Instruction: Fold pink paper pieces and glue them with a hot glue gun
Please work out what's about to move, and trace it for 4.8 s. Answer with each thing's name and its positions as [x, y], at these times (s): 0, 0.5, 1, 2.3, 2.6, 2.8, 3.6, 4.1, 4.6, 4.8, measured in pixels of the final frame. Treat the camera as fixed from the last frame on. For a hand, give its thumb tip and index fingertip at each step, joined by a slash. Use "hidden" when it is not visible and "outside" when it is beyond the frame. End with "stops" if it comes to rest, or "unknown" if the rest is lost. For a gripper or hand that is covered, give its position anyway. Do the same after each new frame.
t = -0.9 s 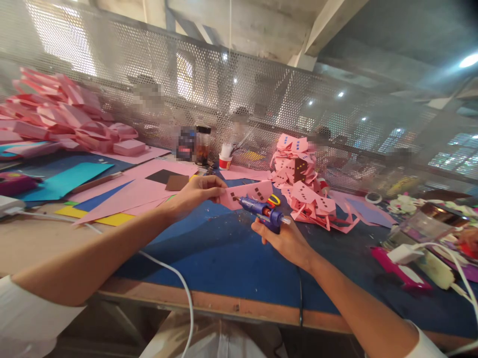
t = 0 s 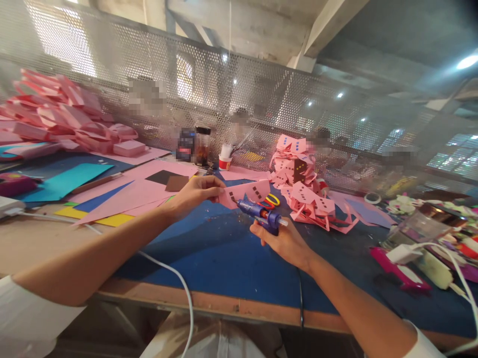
blue hot glue gun: [261, 215] [261, 215] [261, 216] [260, 218] [259, 218] [259, 218] [266, 207] [261, 208] [234, 219] [233, 219]
pink dotted paper glasses: [243, 193] [243, 192] [243, 191] [243, 191] [243, 191] [243, 191] [238, 191] [214, 177] [201, 178] [203, 179]
left hand: [225, 191]/[226, 192] [224, 189]/[224, 190] [224, 190]/[224, 190] [225, 190]/[225, 191] [225, 190]/[225, 191] [225, 190]/[225, 191] [221, 190]/[221, 192] [198, 180]/[197, 181] [184, 183]/[185, 181] [185, 182]/[186, 182]
right hand: [253, 227]/[255, 231] [253, 227]/[257, 233] [253, 228]/[259, 236] [252, 229]/[266, 236] [252, 229]/[266, 236] [252, 228]/[266, 235] [258, 218]/[256, 228] [253, 222]/[252, 233] [227, 232]/[236, 241] [226, 234]/[236, 242]

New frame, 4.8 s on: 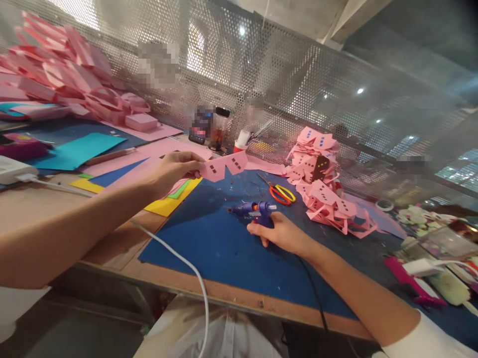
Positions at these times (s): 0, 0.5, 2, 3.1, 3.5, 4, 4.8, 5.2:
blue hot glue gun: [255, 212] [255, 211] [264, 206] stops
pink dotted paper glasses: [225, 165] [225, 166] [238, 186] [238, 186] [238, 185] [235, 175] [237, 178] [237, 179]
left hand: [207, 167]/[207, 167] [208, 168]/[208, 167] [222, 182]/[220, 183] [222, 182]/[219, 183] [222, 182]/[219, 184] [221, 184]/[221, 184] [221, 189]/[220, 189] [222, 190]/[220, 190]
right hand: [249, 227]/[256, 235] [248, 224]/[254, 234] [253, 219]/[254, 225] stops

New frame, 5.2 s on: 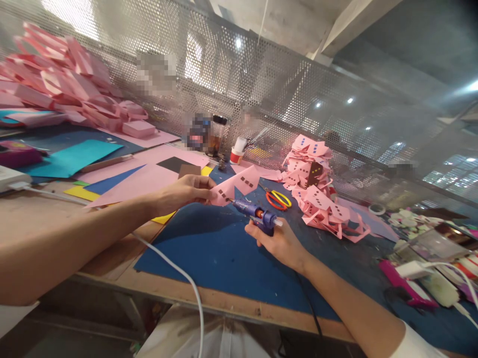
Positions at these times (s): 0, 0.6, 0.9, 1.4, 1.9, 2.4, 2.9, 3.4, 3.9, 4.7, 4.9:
blue hot glue gun: [259, 215] [259, 215] [260, 215] [258, 215] [259, 215] [259, 215] [260, 215] [258, 216] [267, 213] [313, 236] [321, 241]
pink dotted paper glasses: [235, 186] [235, 187] [233, 185] [232, 184] [233, 184] [232, 183] [233, 185] [232, 183] [231, 181] [249, 186] [260, 193]
left hand: [219, 196]/[217, 197] [220, 197]/[218, 197] [219, 195]/[216, 196] [218, 196]/[215, 196] [219, 196]/[216, 197] [218, 196]/[216, 196] [218, 198]/[215, 197] [218, 196]/[214, 196] [218, 194]/[215, 194] [240, 188]/[234, 191] [247, 192]/[243, 193]
right hand: [248, 225]/[253, 233] [248, 226]/[253, 234] [249, 227]/[251, 233] [248, 228]/[252, 233] [248, 227]/[252, 233] [248, 227]/[251, 233] [248, 227]/[252, 233] [248, 228]/[251, 233] [254, 224]/[256, 229] [293, 236]/[300, 232] [296, 242]/[305, 237]

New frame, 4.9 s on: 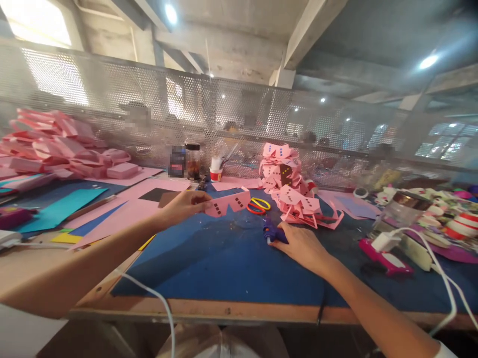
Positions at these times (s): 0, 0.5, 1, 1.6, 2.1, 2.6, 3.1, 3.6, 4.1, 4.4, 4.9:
pink dotted paper glasses: [228, 203] [241, 197] [242, 195] [239, 194] [233, 193] [235, 198] [240, 209] [241, 206] [243, 203] [247, 202] [232, 207]
left hand: [214, 205]/[214, 207] [230, 200]/[230, 203] [229, 199]/[230, 202] [225, 200]/[226, 203] [222, 198]/[222, 199] [223, 201]/[224, 203] [227, 208]/[227, 211] [222, 199]/[226, 192] [221, 200]/[223, 198] [218, 204]/[221, 203] [201, 196]/[204, 194]
right hand: [271, 241]/[281, 235] [271, 243]/[274, 230] [241, 218]/[239, 211] [239, 218]/[242, 220] [227, 261]/[225, 262] [239, 228]/[237, 229] [260, 200]/[253, 197] [262, 199]/[257, 200] [263, 197]/[261, 198] [266, 198]/[263, 199] [249, 201]/[247, 202]

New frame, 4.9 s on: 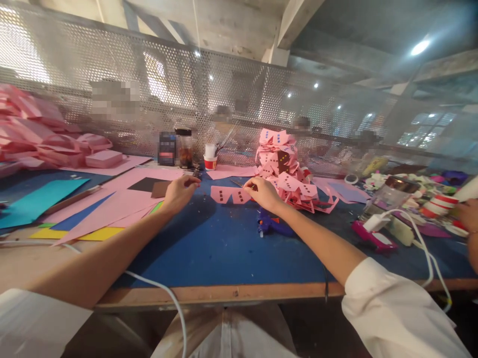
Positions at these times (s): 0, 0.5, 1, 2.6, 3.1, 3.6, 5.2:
pink dotted paper glasses: [231, 195] [232, 200] [232, 199] [306, 180] [317, 175] [316, 188] [323, 198]
right hand: [247, 188]/[245, 189] [250, 188]/[248, 191] [250, 193]/[246, 194] [319, 175]/[315, 175] [327, 178]/[323, 178] [326, 186]/[322, 188] [334, 192]/[332, 195]

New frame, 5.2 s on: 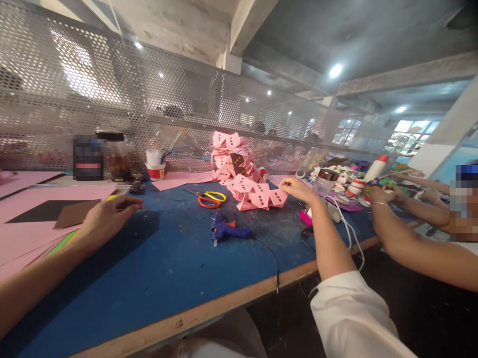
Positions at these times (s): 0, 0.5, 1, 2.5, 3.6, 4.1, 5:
pink dotted paper glasses: [268, 197] [268, 207] stops
right hand: [283, 188]/[282, 191] [281, 181]/[279, 182] [278, 200]/[274, 200] [218, 209]/[218, 211] [221, 213]/[221, 215] stops

